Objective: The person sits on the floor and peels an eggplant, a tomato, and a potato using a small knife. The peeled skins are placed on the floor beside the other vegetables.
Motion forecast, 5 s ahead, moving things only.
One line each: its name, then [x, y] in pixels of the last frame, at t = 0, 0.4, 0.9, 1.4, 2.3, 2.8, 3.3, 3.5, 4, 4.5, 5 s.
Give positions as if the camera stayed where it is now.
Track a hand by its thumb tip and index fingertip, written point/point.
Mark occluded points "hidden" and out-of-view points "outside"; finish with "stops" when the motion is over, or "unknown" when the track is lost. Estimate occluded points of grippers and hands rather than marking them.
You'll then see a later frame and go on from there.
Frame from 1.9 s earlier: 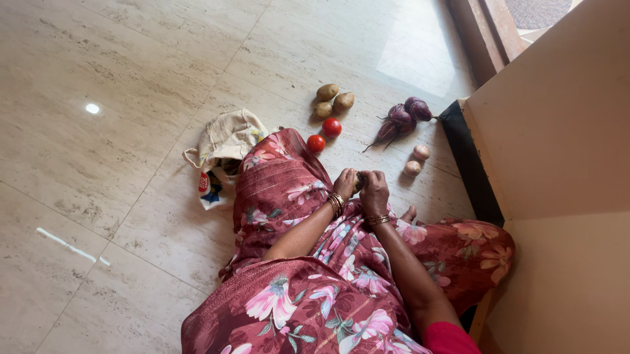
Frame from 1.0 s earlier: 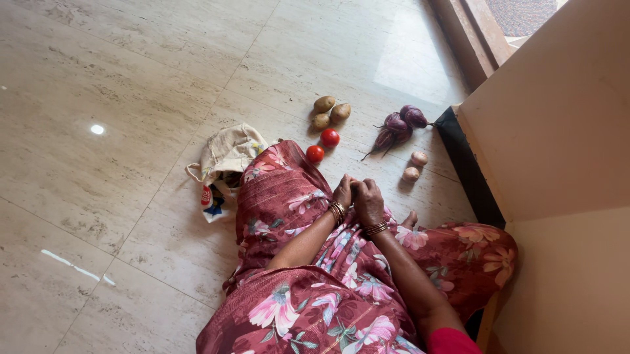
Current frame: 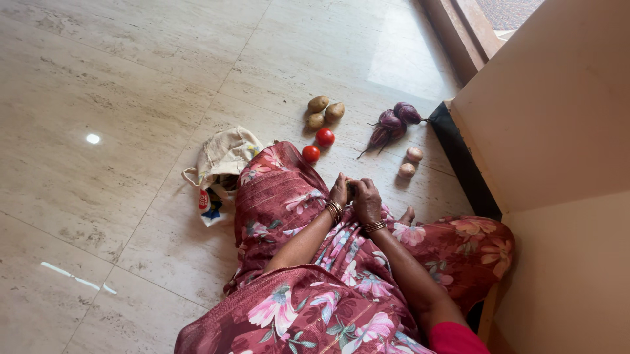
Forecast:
left hand: [340, 166]/[356, 176] [343, 166]/[349, 172] [339, 169]/[344, 173] [342, 167]/[345, 170] [342, 169]/[351, 180] [338, 175]/[352, 183] [338, 177]/[352, 185] [341, 180]/[351, 191] [342, 176]/[354, 184] [340, 180]/[352, 189] [337, 175]/[350, 184]

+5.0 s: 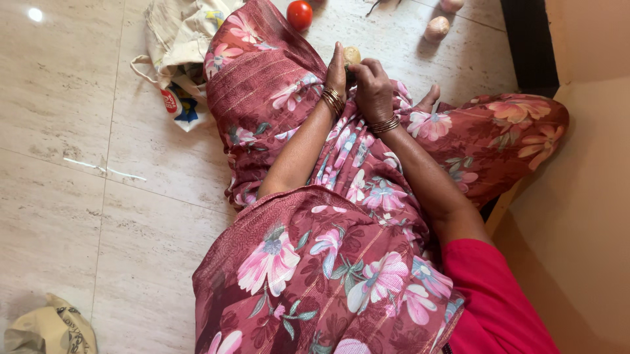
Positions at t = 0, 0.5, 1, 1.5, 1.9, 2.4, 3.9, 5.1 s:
small dark green scrubber: [351, 73] [363, 60] [358, 63] [364, 61] [360, 65] stops
left hand: [336, 40]/[353, 52] [343, 45]/[357, 53] stops
right hand: [360, 71]/[355, 65] [370, 64]/[366, 55] [365, 67]/[364, 55] [368, 65]/[365, 54] [360, 65]/[362, 56] [359, 69]/[356, 57] [369, 64]/[363, 56] [363, 65]/[358, 53]

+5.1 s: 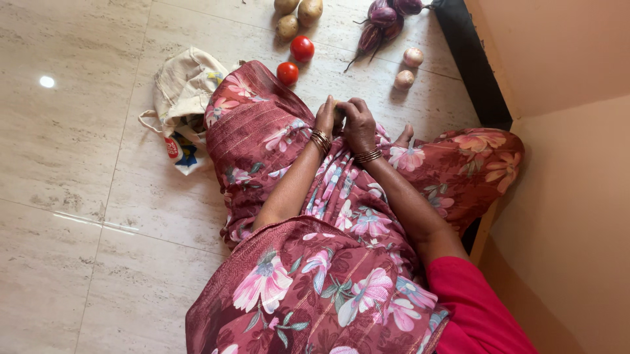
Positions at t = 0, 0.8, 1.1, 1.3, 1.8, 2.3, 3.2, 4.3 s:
left hand: [328, 97]/[339, 108] [319, 92]/[333, 96] [324, 88]/[339, 99] [327, 92]/[341, 99] [332, 85]/[339, 98] [329, 96]/[349, 100] [333, 98]/[344, 102] [328, 100]/[337, 102]

